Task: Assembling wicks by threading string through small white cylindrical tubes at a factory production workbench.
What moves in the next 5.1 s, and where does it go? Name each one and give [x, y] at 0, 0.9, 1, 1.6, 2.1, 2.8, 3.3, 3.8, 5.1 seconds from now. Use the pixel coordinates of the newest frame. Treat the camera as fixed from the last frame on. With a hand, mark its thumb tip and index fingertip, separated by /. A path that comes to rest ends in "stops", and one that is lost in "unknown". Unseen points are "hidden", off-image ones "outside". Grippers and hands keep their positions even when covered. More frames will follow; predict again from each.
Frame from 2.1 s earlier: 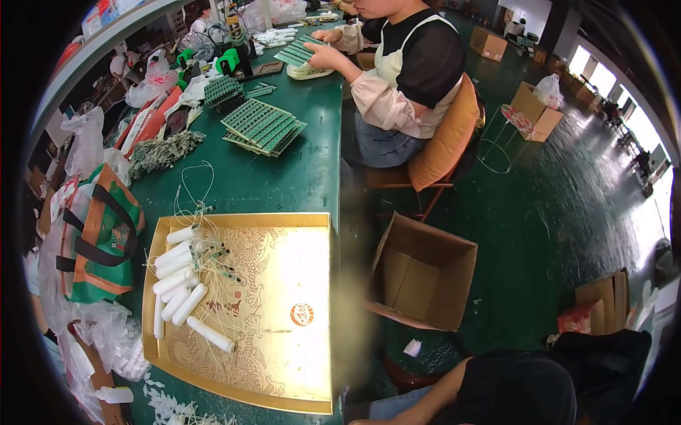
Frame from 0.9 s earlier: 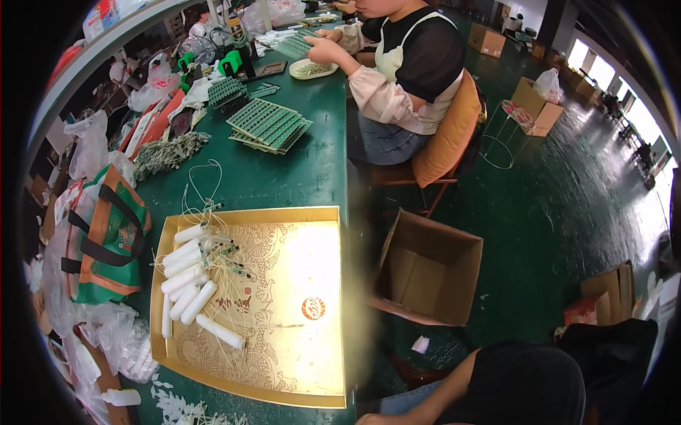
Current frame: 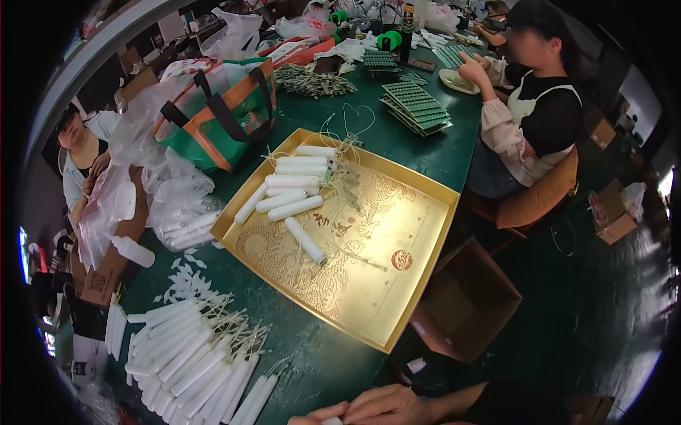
long white tapered tube: [332, 422] outside outside outside outside outside outside outside [180, 405]
left hand: outside outside outside outside outside outside outside outside [207, 348]/[202, 341]
right hand: [359, 422]/[346, 418] outside outside outside outside outside outside outside [191, 261]/[188, 250]

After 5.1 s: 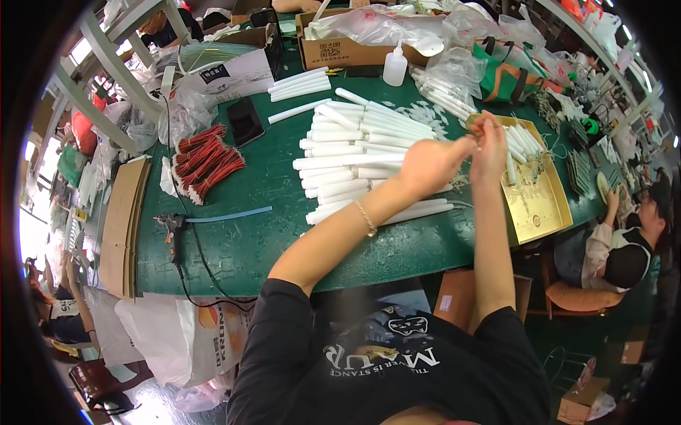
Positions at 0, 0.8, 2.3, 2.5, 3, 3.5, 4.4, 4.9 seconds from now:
long white tapered tube: [298, 109] [298, 109] [382, 210] [434, 198] [418, 215] [357, 202] [428, 220] [453, 229]
short white tube with wires: hidden hidden [541, 197] [496, 253] [450, 302] [463, 302] [526, 330] [529, 338]
left hand: [464, 152]/[466, 147] [442, 195]/[453, 178] [417, 241]/[421, 239] [459, 233]/[477, 235] [456, 248]/[460, 254] [411, 223]/[417, 229] [433, 216]/[451, 220] [453, 217]/[469, 226]
right hand: [487, 118]/[482, 111] [356, 119]/[353, 113] [554, 217]/[544, 209] [504, 264]/[497, 257] [454, 305]/[445, 288] [462, 292]/[460, 288] [546, 323]/[545, 324] [546, 343]/[547, 336]

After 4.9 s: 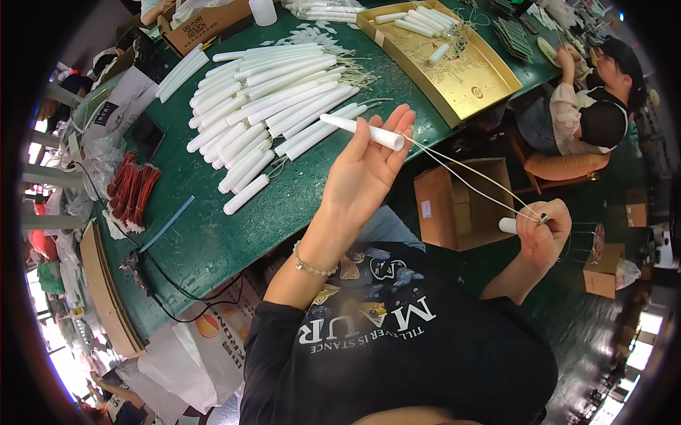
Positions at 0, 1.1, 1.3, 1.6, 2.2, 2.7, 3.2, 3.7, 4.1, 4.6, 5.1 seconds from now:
long white tapered tube: [364, 131] [360, 129] [358, 127] [354, 124] [350, 121] [351, 125] [348, 132] [347, 125] [343, 138] [352, 150] [345, 162]
short white tube with wires: [513, 226] [512, 218] [510, 216] [508, 213] [504, 207] [478, 190] [456, 186] [448, 191] [445, 196] hidden hidden
left hand: [358, 118]/[380, 120] [348, 118]/[371, 117] [346, 115]/[370, 114] [340, 112]/[365, 110] [334, 108]/[361, 108] [361, 121]/[382, 114] [370, 132]/[386, 126] [382, 129]/[375, 112] [380, 143]/[376, 131] [397, 158]/[392, 144] [395, 164]/[392, 150]
right hand: [536, 227]/[535, 218] [539, 215]/[538, 216] [532, 210]/[534, 210] [527, 203]/[529, 203] [524, 192]/[524, 191] [460, 172]/[459, 163] [440, 170]/[436, 159] [451, 158]/[438, 165] [437, 155]/[426, 170] [424, 160]/[413, 163] [406, 178]/[401, 167]

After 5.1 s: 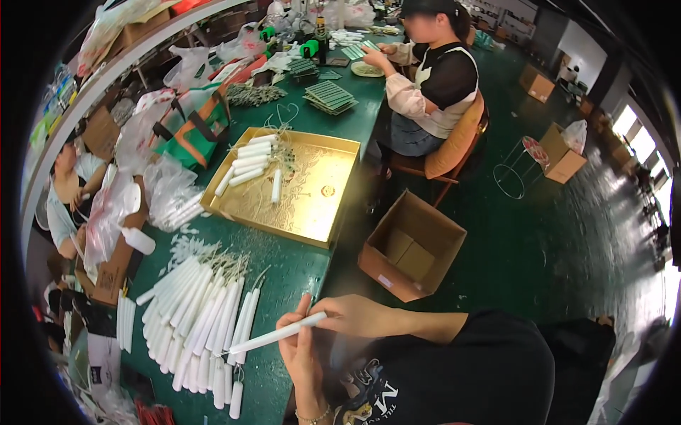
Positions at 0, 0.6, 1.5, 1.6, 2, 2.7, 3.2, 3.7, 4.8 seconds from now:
long white tapered tube: [279, 334] [247, 387] [195, 340] [197, 331] stops
short white tube with wires: [277, 186] [277, 186] [277, 186] [277, 186] [276, 187] [324, 141] [321, 160] [320, 309] [342, 315]
left hand: [304, 325]/[296, 313] [164, 384]/[171, 373] [218, 245]/[219, 235] [219, 247]/[219, 238] [220, 258]/[215, 245] [318, 352]/[305, 334] [308, 358]/[295, 344] [257, 330]/[284, 311] [218, 379]/[228, 359]
right hand: [323, 321]/[316, 312] [279, 387]/[272, 379] [220, 320]/[208, 314] [233, 320]/[222, 307] [263, 193]/[260, 186] [320, 148]/[316, 135] [303, 160]/[296, 149] [316, 326]/[298, 310] [305, 310]/[306, 309]

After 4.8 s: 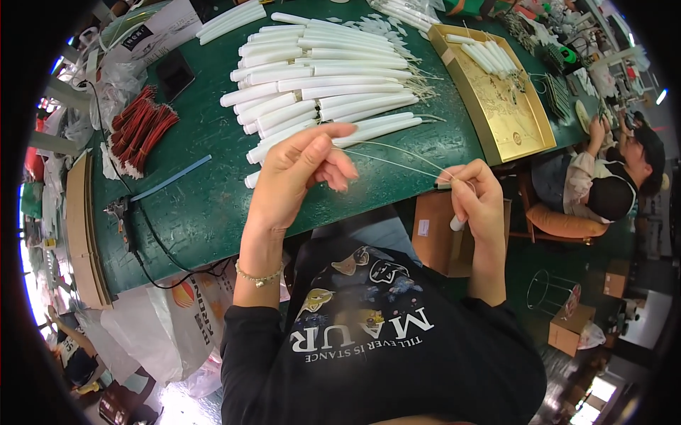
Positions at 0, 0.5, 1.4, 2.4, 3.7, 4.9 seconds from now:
short white tube with wires: [460, 216] [460, 205] [484, 214] [457, 206] [494, 67] hidden
long white tapered tube: hidden hidden hidden hidden [246, 132] [280, 190]
left hand: [326, 133]/[351, 131] [324, 158]/[332, 164] [340, 229]/[346, 218] [282, 197]/[292, 191] [238, 156]/[244, 136] [277, 213]/[281, 188]
right hand: [459, 181]/[461, 181] [472, 159]/[465, 153] [497, 171]/[494, 167] [465, 167]/[462, 165] [544, 11]/outside unknown

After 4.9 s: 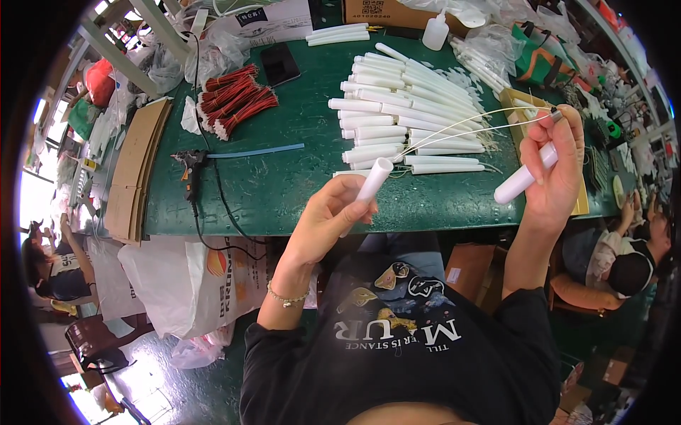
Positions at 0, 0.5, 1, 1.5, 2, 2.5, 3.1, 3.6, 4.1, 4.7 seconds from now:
short white tube with wires: hidden [514, 175] [529, 191] [487, 185] [483, 189] [482, 192] [481, 195] [478, 197] hidden hidden
long white tapered tube: [370, 186] [368, 187] [366, 196] [393, 206] [389, 210] [392, 211] [392, 208] [385, 210] stops
left hand: [366, 202]/[369, 186] [362, 200]/[370, 186] [361, 201]/[369, 193] [391, 210]/[395, 204] [400, 211]/[400, 201] [406, 214]/[402, 204] [410, 211]/[406, 200] [416, 212]/[411, 198] [421, 207]/[418, 193] [421, 210]/[418, 196]

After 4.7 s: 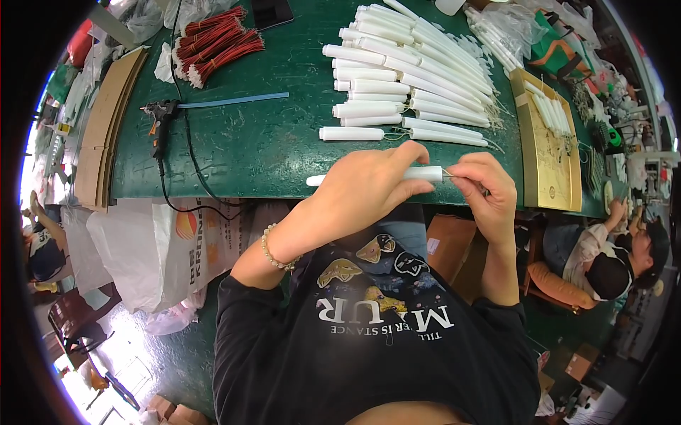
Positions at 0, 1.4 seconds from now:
long white tapered tube: [376, 175] [405, 104]
left hand: [421, 182]/[418, 166] [364, 36]/[401, 48]
right hand: [456, 177]/[454, 169] [450, 166]/[439, 154]

